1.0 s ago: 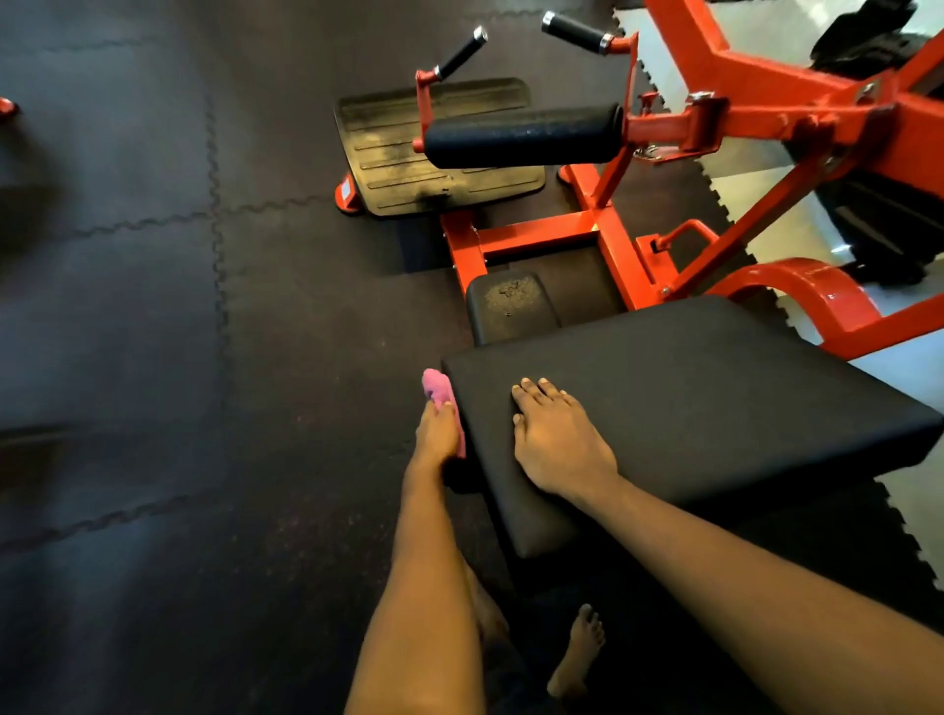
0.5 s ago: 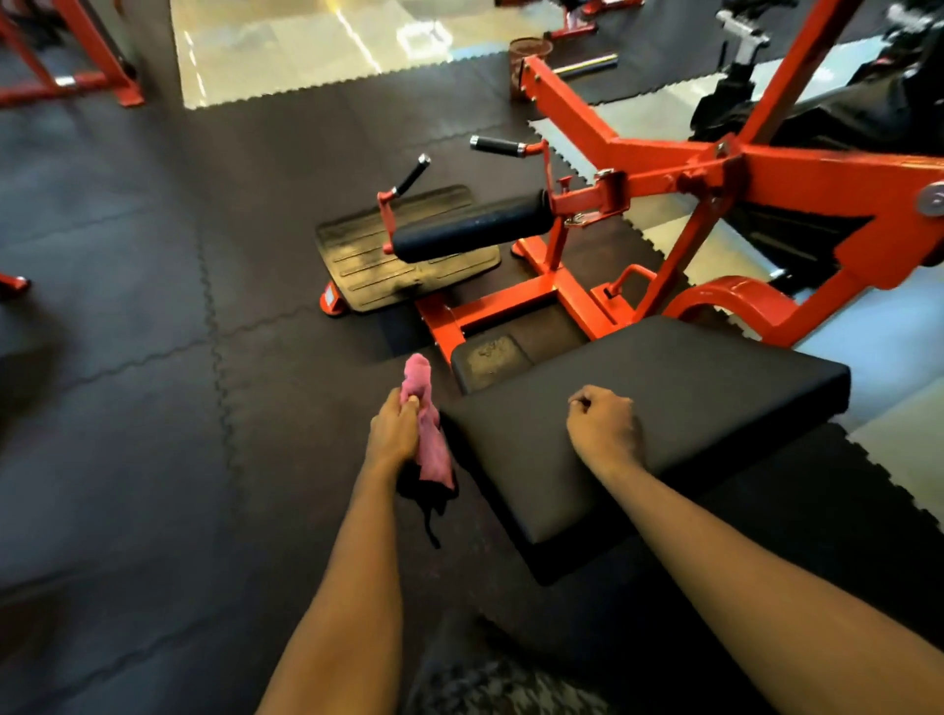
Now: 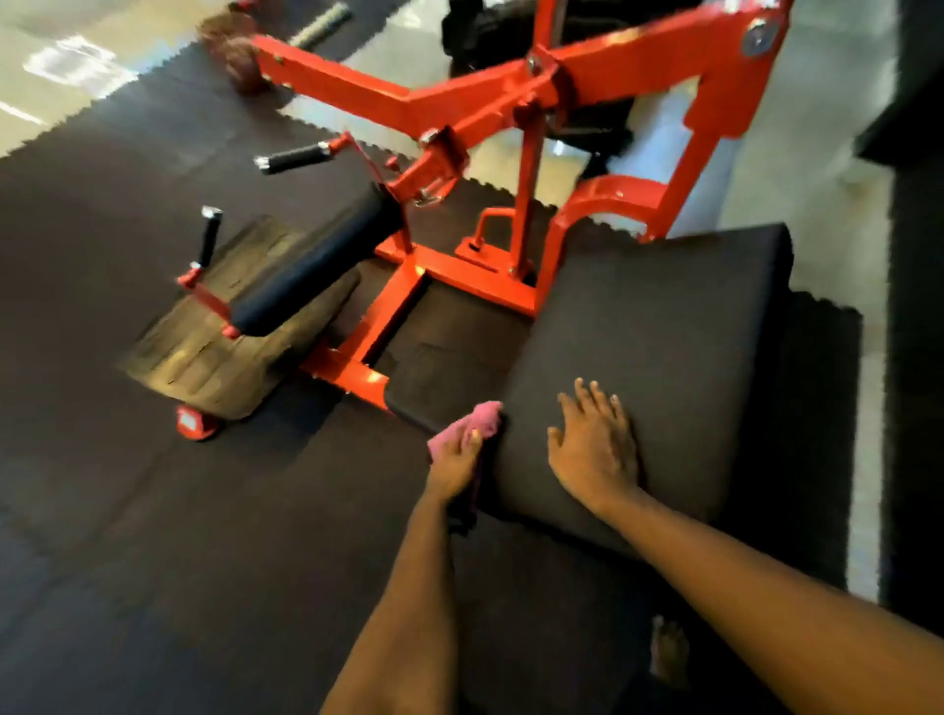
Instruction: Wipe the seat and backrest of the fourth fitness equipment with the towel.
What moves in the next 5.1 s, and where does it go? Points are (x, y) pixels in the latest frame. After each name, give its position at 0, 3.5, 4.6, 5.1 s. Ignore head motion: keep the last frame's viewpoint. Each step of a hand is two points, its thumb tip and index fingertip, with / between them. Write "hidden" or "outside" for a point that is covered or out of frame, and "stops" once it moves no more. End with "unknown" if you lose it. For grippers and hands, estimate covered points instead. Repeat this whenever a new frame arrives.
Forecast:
pink towel with black trim: (465, 432) (532, 356) (563, 261) (556, 272)
left hand: (481, 431)/(486, 429) (545, 362)/(554, 380) (567, 265)/(556, 266) unknown
right hand: (555, 432)/(566, 397) (580, 346)/(598, 316) (608, 302)/(633, 266) (608, 296)/(634, 266)

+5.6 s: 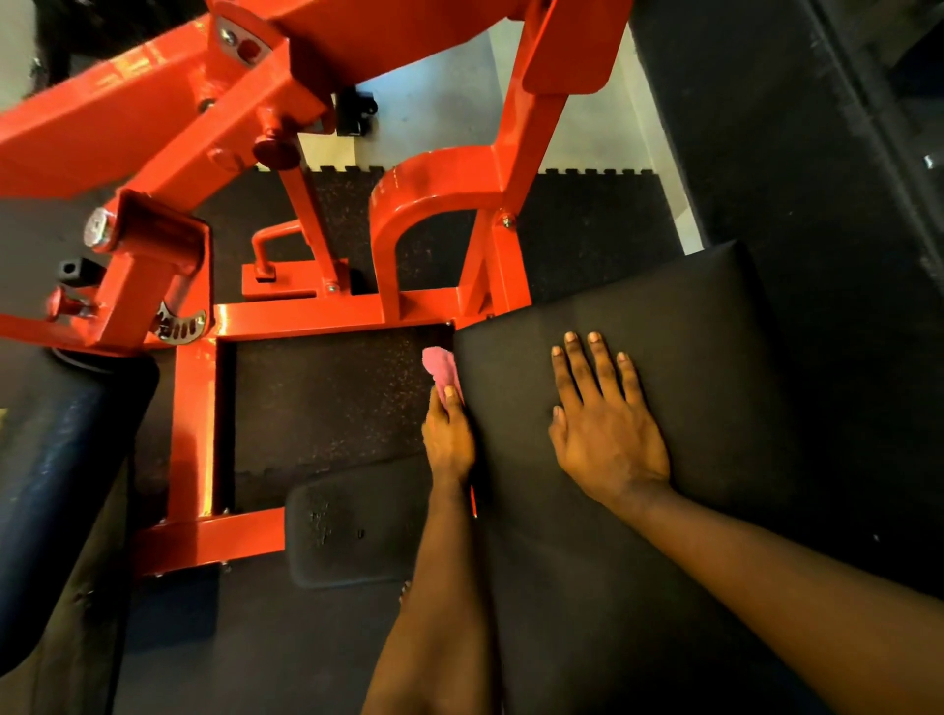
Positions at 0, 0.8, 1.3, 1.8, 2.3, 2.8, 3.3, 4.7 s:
pink towel with black trim: (443, 374) (544, 369) (610, 479) outside outside outside outside (424, 569)
left hand: (449, 388)/(446, 383) (603, 389)/(591, 352) (665, 518)/(643, 469) outside/(571, 684) outside outside outside (288, 537)/(286, 514)
right hand: (562, 407)/(569, 347) (744, 378)/(794, 321) (731, 497)/(737, 413) (770, 703)/(795, 695) outside outside outside/(423, 671) (369, 585)/(409, 523)

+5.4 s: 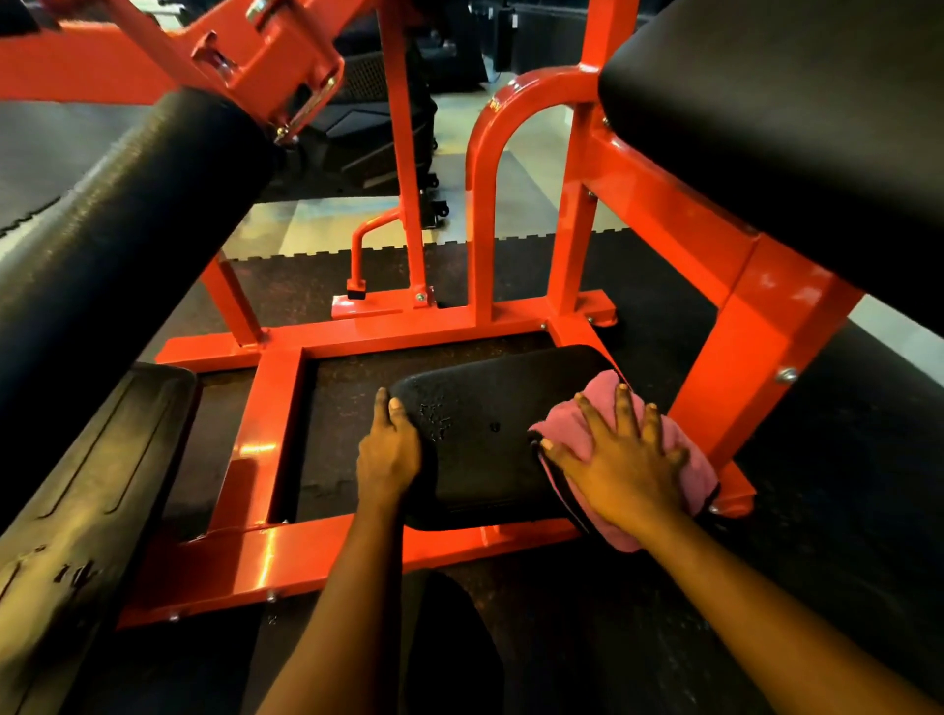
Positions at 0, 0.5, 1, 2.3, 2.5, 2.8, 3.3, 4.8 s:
pink towel with black trim: (622, 454) (617, 436) (603, 400) (598, 425) (587, 382) (606, 376) (644, 455) (589, 375)
right hand: (546, 448)/(581, 396) (553, 410)/(599, 379) (576, 353)/(590, 350) (521, 429)/(523, 387) (518, 360)/(531, 343) (574, 343)/(593, 339) (585, 413)/(605, 388) (535, 339)/(550, 334)

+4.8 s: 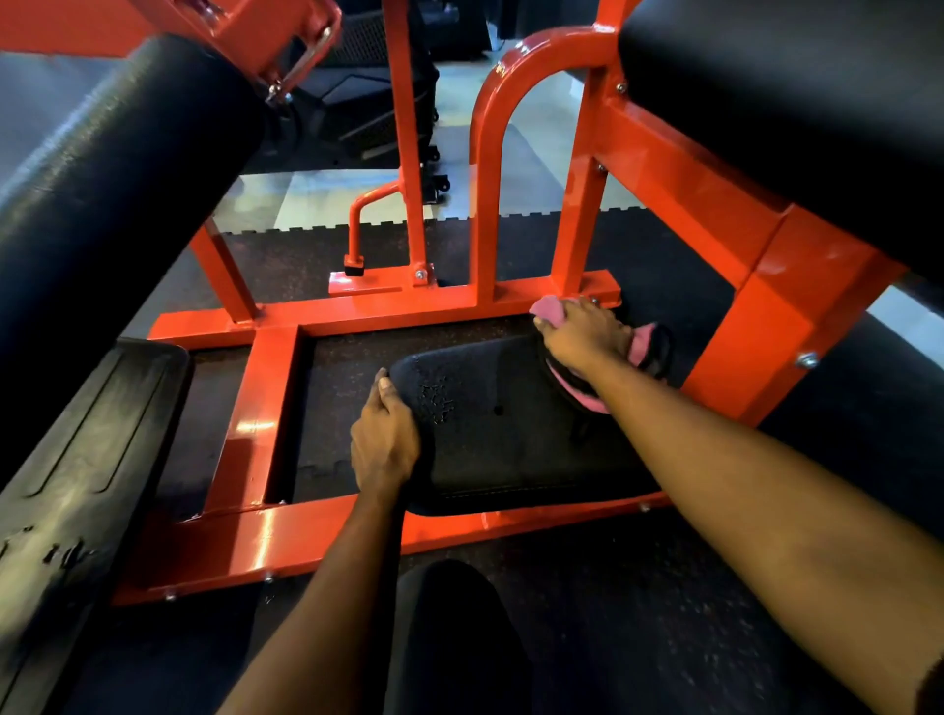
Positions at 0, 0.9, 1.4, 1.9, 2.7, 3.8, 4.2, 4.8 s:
pink towel with black trim: (597, 358) (634, 381) (591, 428) (535, 362) (510, 377) (424, 457) (427, 437) (435, 450)
left hand: (382, 379)/(381, 370) (383, 378)/(380, 367) (375, 380)/(380, 373) (380, 419)/(378, 396) (377, 419)/(379, 394) (434, 402)/(405, 388) (463, 396)/(408, 367) (505, 432)/(424, 381)
right hand: (542, 320)/(557, 315) (602, 323)/(619, 337) (507, 464)/(496, 402) (456, 385)/(460, 347) (429, 418)/(425, 373) (616, 401)/(620, 395) (619, 401)/(649, 408) (616, 401)/(645, 411)

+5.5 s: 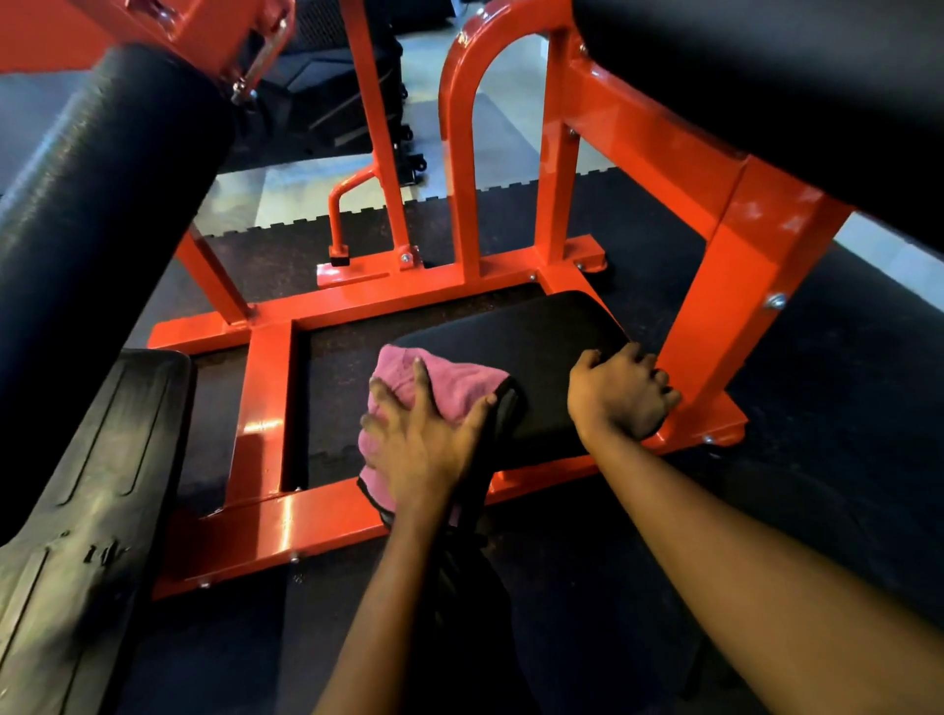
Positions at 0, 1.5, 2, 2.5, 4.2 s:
pink towel with black trim: (432, 425) (404, 424) (417, 417) (393, 422) (524, 292)
left hand: (489, 391)/(415, 359) (406, 364)/(386, 374) (440, 391)/(374, 401) (396, 403)/(395, 398) (579, 285)/(570, 269)
right hand: (602, 358)/(631, 362) (606, 361)/(624, 366) (602, 364)/(626, 367) (600, 362)/(625, 367) (621, 356)/(633, 352)

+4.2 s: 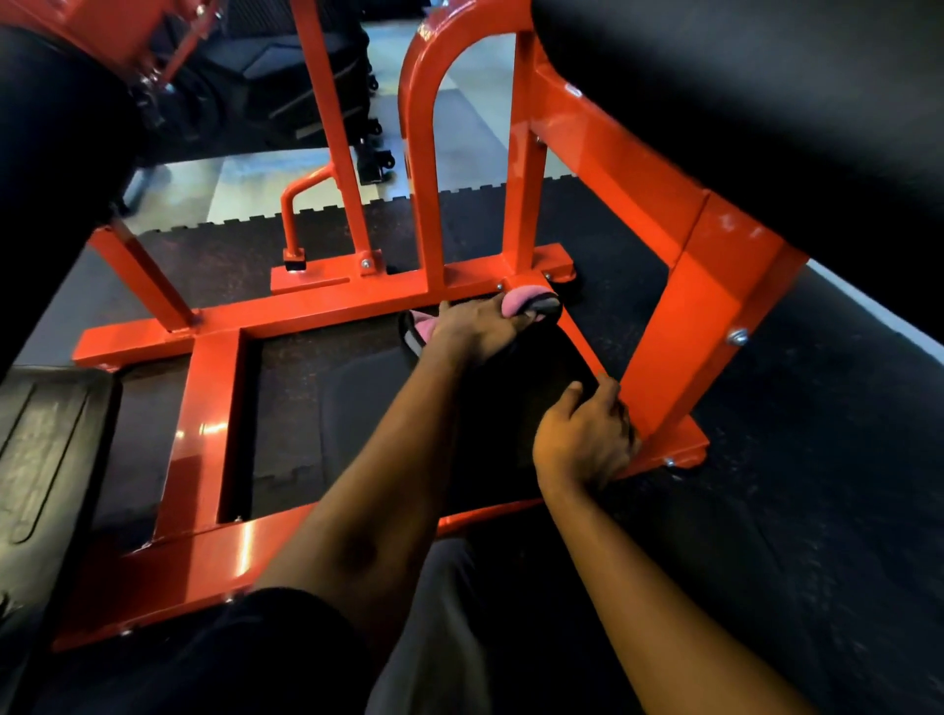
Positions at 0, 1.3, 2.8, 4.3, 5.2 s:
pink towel with black trim: (479, 317) (557, 342) (582, 427) (384, 429) (482, 423)
left hand: (537, 313)/(529, 293) (347, 350)/(352, 359) (346, 349)/(347, 355) (193, 446)/(244, 444) (307, 447)/(317, 428)
right hand: (579, 391)/(593, 385) (535, 303)/(552, 312) (517, 434)/(560, 418) (327, 468)/(309, 409) (411, 454)/(423, 391)

